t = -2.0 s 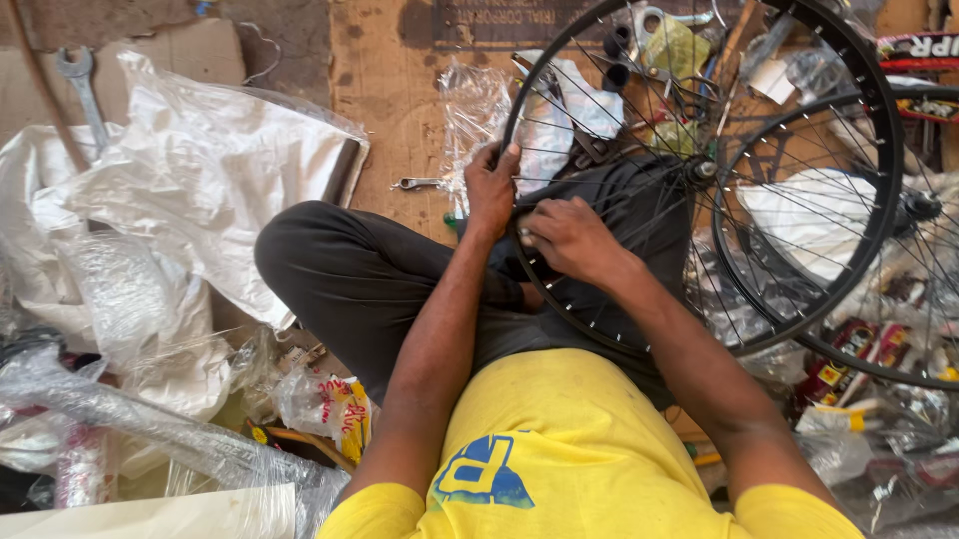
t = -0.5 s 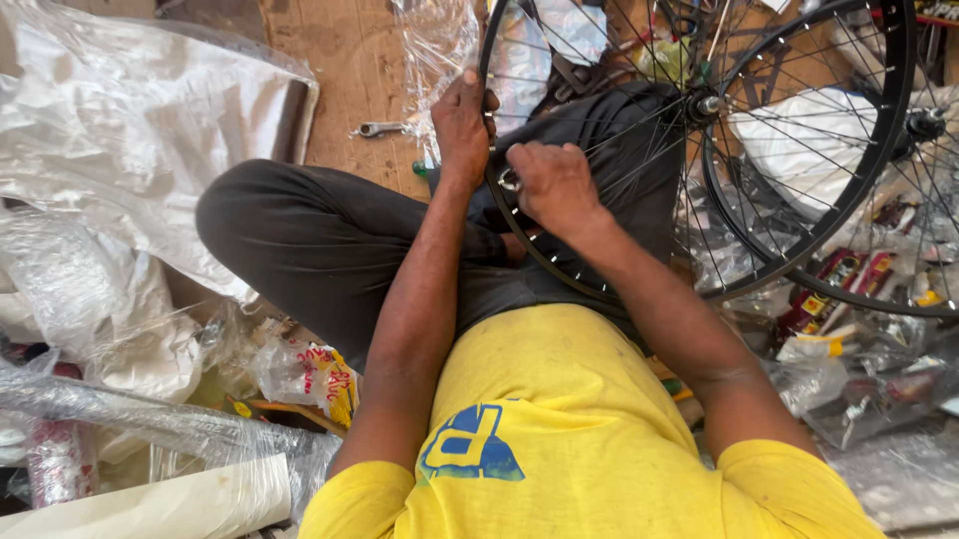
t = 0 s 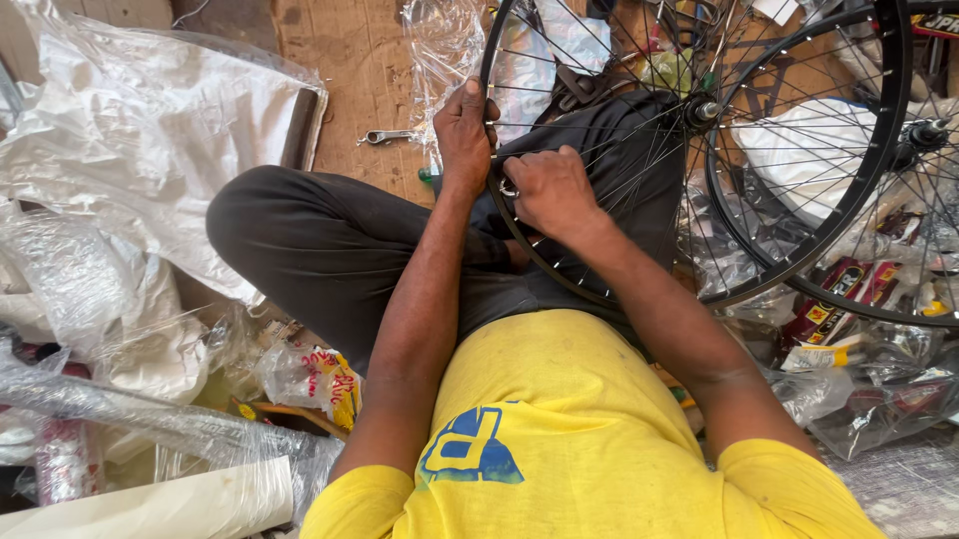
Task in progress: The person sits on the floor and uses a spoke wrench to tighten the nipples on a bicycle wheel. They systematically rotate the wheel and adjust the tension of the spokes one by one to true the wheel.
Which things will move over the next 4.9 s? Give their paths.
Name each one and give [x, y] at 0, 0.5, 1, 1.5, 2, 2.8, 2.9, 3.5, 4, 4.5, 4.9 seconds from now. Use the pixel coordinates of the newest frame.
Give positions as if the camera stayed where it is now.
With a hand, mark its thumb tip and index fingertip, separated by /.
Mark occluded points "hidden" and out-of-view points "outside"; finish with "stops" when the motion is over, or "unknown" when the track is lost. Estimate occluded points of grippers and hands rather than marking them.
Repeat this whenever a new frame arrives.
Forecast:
left hand: [470, 84]/[493, 105] [469, 82]/[493, 100] [471, 84]/[494, 107] [470, 82]/[492, 104] [486, 82]/[495, 88] [488, 84]/[494, 78] stops
right hand: [523, 192]/[517, 178] [520, 204]/[510, 170] [514, 188]/[507, 164] [511, 187]/[509, 165] [520, 214]/[522, 200] [519, 188]/[512, 174] [512, 176]/[510, 161] [515, 203]/[512, 166] [516, 194]/[519, 173] [514, 187]/[524, 172] [512, 187]/[523, 172]

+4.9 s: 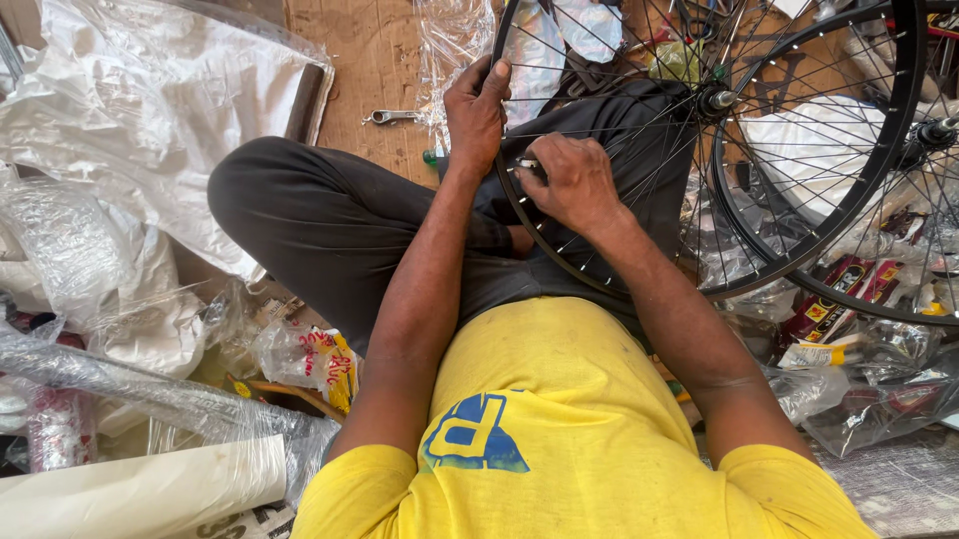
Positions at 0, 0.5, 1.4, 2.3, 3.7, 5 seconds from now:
left hand: [502, 66]/[507, 57] [502, 67]/[504, 57] [509, 69]/[507, 60] [515, 67]/[508, 70] [480, 60]/[502, 90] [485, 61]/[504, 89]
right hand: [521, 174]/[534, 159] [524, 172]/[534, 159] [532, 170]/[530, 153] [546, 169]/[531, 152] [532, 194]/[531, 170] [525, 181]/[539, 176]

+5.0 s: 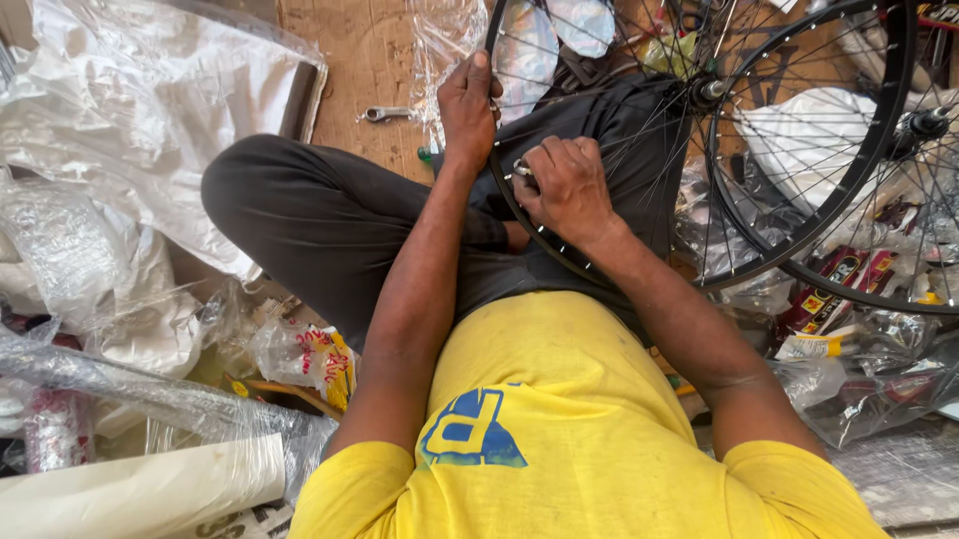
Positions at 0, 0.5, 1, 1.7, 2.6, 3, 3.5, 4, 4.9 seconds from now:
round metal spoke wrench: [523, 171] [528, 172] [517, 180] [535, 190] [516, 169] [515, 166] [515, 165] [516, 171] [522, 168]
left hand: [478, 56]/[498, 84] [476, 57]/[498, 81] [480, 52]/[499, 64] [502, 57]/[500, 55] [503, 65]/[504, 56] [481, 56]/[497, 91] [468, 59]/[492, 93] [474, 60]/[497, 95] [499, 62]/[496, 50]
right hand: [520, 176]/[533, 170] [524, 175]/[538, 164] [517, 186]/[521, 171] [541, 197]/[535, 178] [522, 185]/[518, 156] [526, 179]/[519, 159] [528, 188]/[529, 165] [523, 177]/[520, 144] [525, 188]/[528, 170]

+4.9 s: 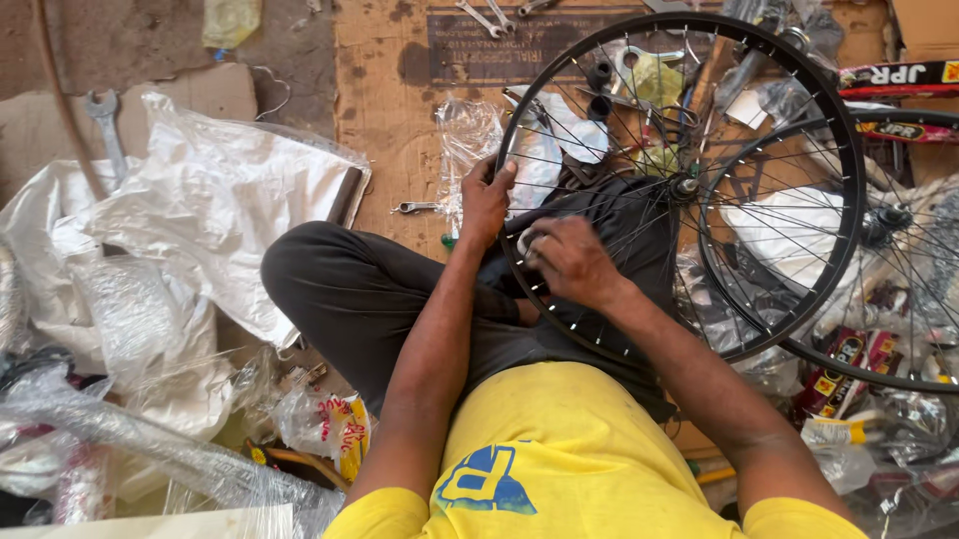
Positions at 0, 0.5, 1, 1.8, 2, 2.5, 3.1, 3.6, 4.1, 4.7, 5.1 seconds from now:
round metal spoke wrench: [530, 244] [527, 252] [526, 257] [529, 253] [527, 254] [526, 256] [541, 264] [527, 247] [525, 252] stops
right hand: [533, 261]/[535, 246] [529, 266]/[528, 253] [537, 261]/[535, 249] [534, 271]/[531, 248] [536, 272]/[530, 249] [531, 263]/[520, 238] [550, 256]/[537, 249] [536, 245]/[528, 233] [529, 241]/[527, 234] [529, 274]/[528, 244] [532, 265]/[533, 251]

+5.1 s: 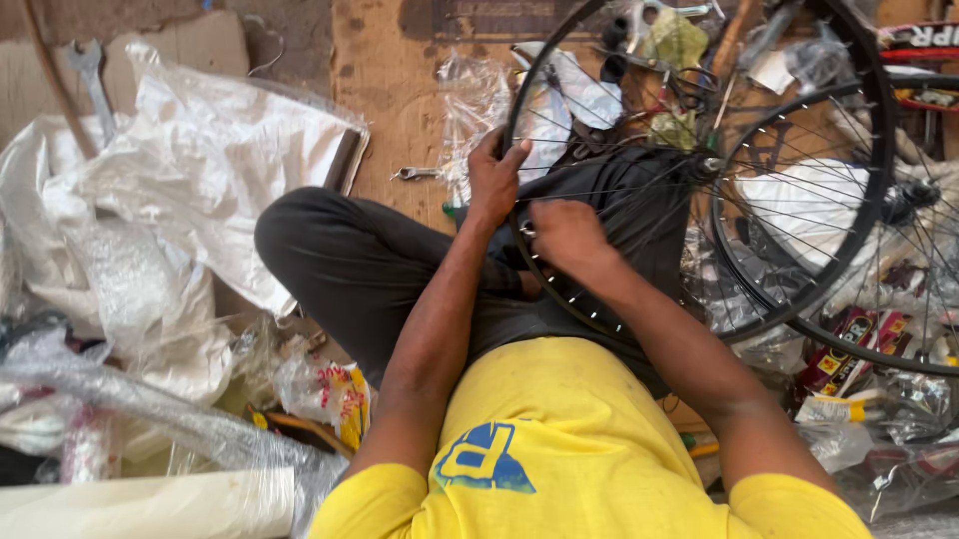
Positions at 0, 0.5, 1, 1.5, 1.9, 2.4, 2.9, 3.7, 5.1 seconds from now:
round metal spoke wrench: [529, 228] [537, 216] [538, 217] [535, 217] [530, 215] [536, 216] [528, 219] [555, 189] [537, 213]
left hand: [528, 140]/[518, 131] [519, 130]/[517, 129] [500, 122]/[518, 122] [504, 122]/[517, 117] [504, 120]/[514, 114] [511, 120]/[521, 113] [508, 121]/[517, 110] [510, 120]/[517, 113] [530, 131]/[518, 112]
right hand: [539, 234]/[541, 219] [539, 234]/[552, 227] [533, 225]/[542, 209] [536, 211]/[534, 199] [534, 232]/[538, 197] [537, 230]/[537, 201] [539, 222]/[537, 209] [550, 208]/[558, 198] [538, 227]/[544, 206]

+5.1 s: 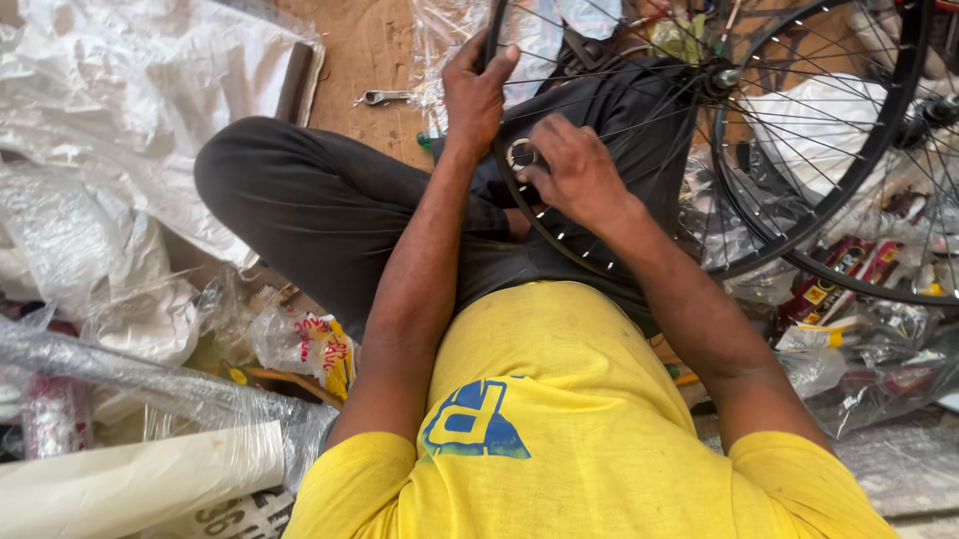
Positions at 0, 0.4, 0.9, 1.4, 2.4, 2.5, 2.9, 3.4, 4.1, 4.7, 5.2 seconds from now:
round metal spoke wrench: [523, 154] [523, 159] [522, 158] [519, 160] [509, 140] [517, 145] [514, 143] [518, 141] [511, 150] [513, 140] [525, 106]
left hand: [514, 54]/[499, 29] [513, 57]/[502, 35] [511, 55]/[498, 35] [509, 59]/[503, 41] [507, 52]/[500, 45] [513, 50]/[500, 39] [512, 54]/[505, 41] [514, 54]/[500, 36] [514, 58]/[505, 38] [474, 36]/[503, 71] [479, 41]/[502, 64]
right hand: [524, 171]/[531, 147] [529, 176]/[525, 154] [523, 183]/[526, 154] [524, 187]/[513, 148] [516, 156]/[515, 143] [518, 148]/[523, 128] [519, 158]/[514, 111] [524, 164]/[517, 134] [527, 147]/[529, 137] [525, 150]/[521, 128] [526, 124]/[526, 109]

